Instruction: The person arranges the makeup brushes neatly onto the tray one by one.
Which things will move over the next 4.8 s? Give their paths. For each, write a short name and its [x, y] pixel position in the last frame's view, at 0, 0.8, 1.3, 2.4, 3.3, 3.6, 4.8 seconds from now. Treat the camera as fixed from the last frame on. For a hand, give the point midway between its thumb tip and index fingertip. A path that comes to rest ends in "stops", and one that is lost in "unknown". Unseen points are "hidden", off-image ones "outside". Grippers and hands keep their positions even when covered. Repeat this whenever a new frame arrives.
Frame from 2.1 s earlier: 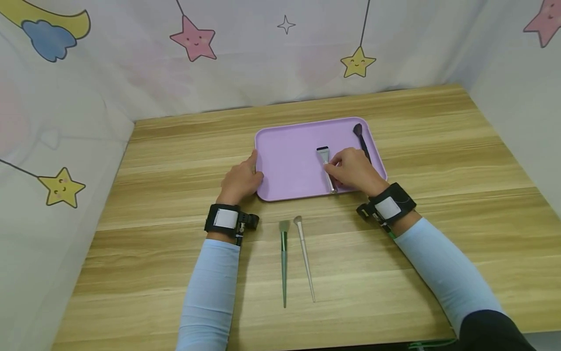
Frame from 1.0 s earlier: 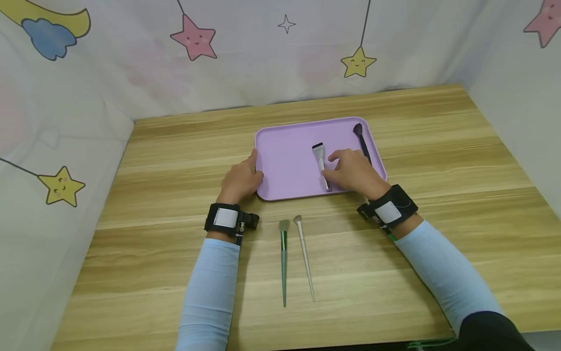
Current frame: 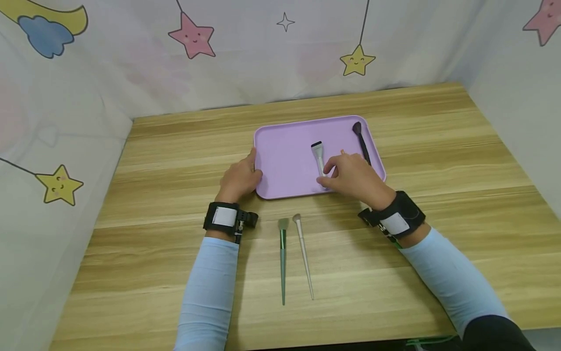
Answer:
slim white makeup brush: [305, 255] [305, 255] [305, 255] [305, 255] [305, 255] [304, 256] [310, 221]
right hand: [317, 178] [311, 191] [309, 197] [306, 213] [301, 233] [300, 239] [300, 216]

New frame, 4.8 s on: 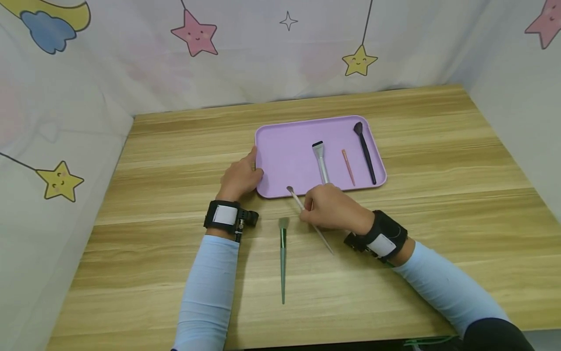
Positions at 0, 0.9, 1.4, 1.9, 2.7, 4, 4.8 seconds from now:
slim white makeup brush: [311, 220] [309, 198] [308, 193] [306, 188] [304, 179] [302, 167] [298, 166]
right hand: [301, 215] [300, 192] [298, 185] [297, 180] [296, 171] [294, 160] [292, 165]

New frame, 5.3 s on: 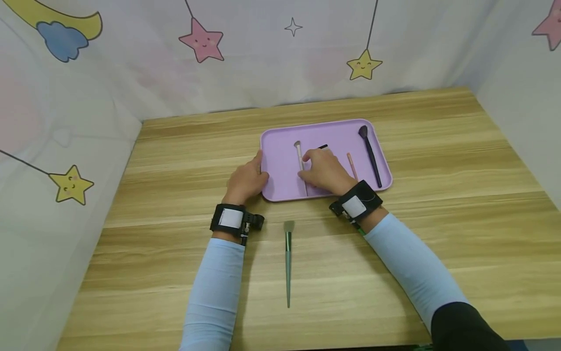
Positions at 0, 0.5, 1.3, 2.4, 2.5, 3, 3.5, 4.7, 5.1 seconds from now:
right hand: [296, 167] [297, 172] [293, 180] [284, 200] [284, 203] [287, 212] [287, 221] [285, 241] [284, 245]

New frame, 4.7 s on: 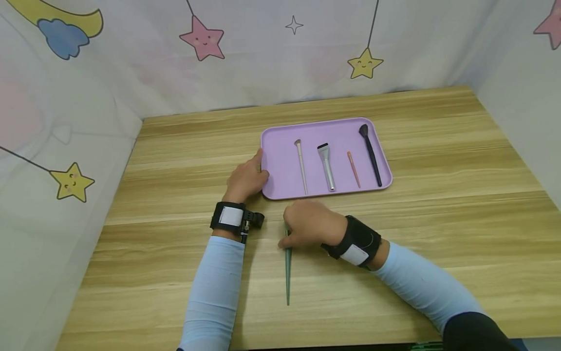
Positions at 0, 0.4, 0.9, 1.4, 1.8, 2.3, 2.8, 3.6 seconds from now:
green makeup brush: [288, 262] [290, 260] [296, 245] [289, 213] [288, 200] [289, 190] [290, 187] [284, 178]
right hand: [284, 240] [284, 243] [288, 233] [285, 209] [280, 198] [281, 185] [281, 183] [275, 175]

